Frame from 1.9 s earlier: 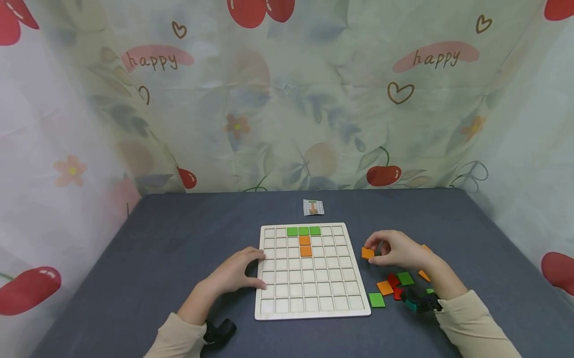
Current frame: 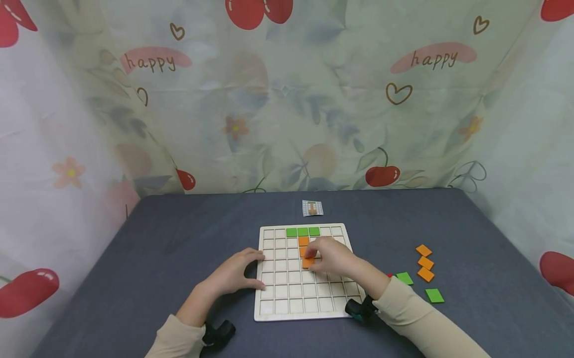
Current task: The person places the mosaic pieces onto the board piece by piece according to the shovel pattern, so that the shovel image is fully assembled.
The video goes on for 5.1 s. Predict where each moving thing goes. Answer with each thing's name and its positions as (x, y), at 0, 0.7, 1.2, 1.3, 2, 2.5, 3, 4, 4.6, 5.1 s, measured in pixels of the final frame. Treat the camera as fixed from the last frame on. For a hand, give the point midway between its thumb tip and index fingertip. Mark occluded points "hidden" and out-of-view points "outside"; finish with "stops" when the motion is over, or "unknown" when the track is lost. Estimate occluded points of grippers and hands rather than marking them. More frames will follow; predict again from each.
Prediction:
orange square tile: (384, 288) (384, 288) (384, 288) (384, 288) (384, 288) (384, 288) (383, 288) (370, 272) (343, 268) (322, 270)
right hand: (306, 261) (305, 262) (306, 260) (309, 256) (364, 258) (376, 281) (379, 285) (365, 272) (339, 267) (318, 269)

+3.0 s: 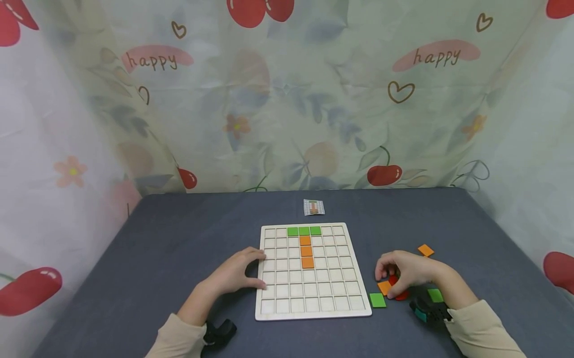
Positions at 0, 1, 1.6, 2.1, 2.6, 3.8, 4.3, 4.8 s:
orange square tile: (385, 287) (372, 272) (344, 267) (324, 269) (315, 272) (309, 275) stops
right hand: (380, 284) (367, 271) (340, 266) (319, 269) (311, 271) (306, 272) (308, 270) (327, 258)

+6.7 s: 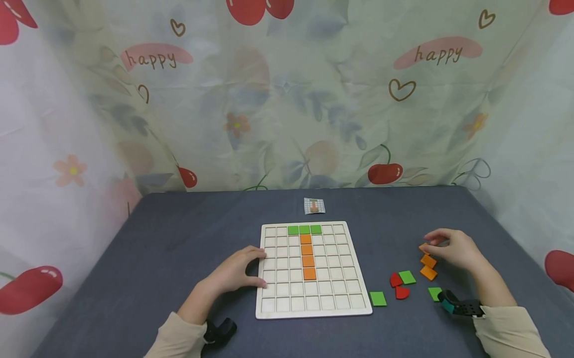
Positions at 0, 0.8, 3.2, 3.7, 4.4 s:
orange square tile: (424, 248) (425, 249) (333, 267) (325, 272) (323, 273)
right hand: (417, 242) (421, 246) (329, 267) (321, 269) (319, 270)

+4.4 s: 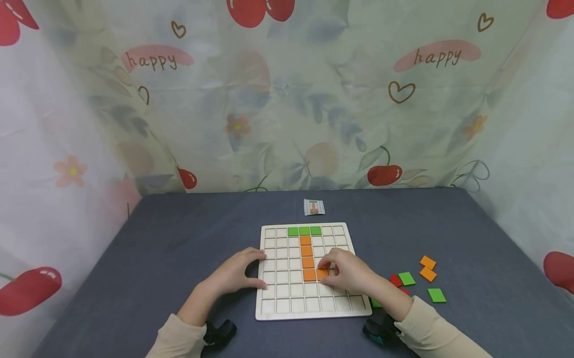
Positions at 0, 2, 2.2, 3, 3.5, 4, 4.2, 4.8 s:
orange square tile: (428, 263) (427, 264) (427, 263) (420, 253) (387, 253) (365, 256) (355, 258) (319, 268)
right hand: (319, 271) (418, 256) (418, 258) (410, 253) (378, 252) (357, 255) (347, 257) (314, 268)

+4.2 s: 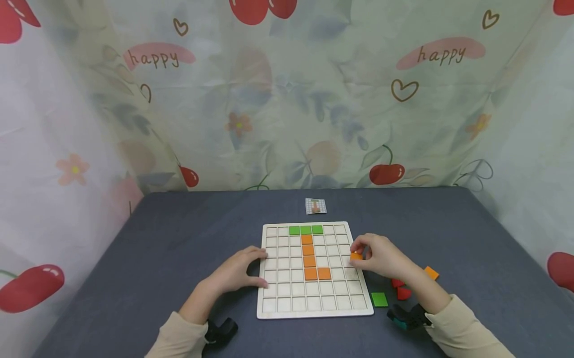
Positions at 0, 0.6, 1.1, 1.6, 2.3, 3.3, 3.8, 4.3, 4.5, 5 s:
orange square tile: (356, 257) (320, 266) (306, 271) (297, 272) stops
orange square tile: (431, 272) (431, 272) (431, 272) (431, 272) (431, 272) (431, 272) (431, 272) (429, 271) (429, 271) (422, 264)
right hand: (348, 256) (315, 267) (300, 271) (292, 272) (292, 271) (362, 256) (409, 260) (422, 270) (423, 270) (414, 263)

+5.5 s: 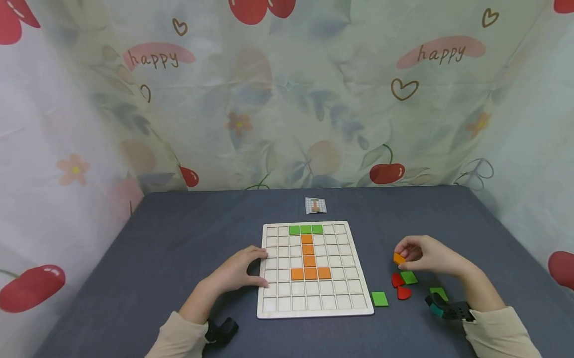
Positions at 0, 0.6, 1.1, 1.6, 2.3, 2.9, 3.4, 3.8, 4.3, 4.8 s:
orange square tile: (399, 260) (365, 266) (339, 275) (322, 283) (314, 286) stops
right hand: (393, 258) (359, 265) (334, 273) (317, 281) (313, 282) (312, 285) (341, 265) (383, 260) (409, 269) (409, 273)

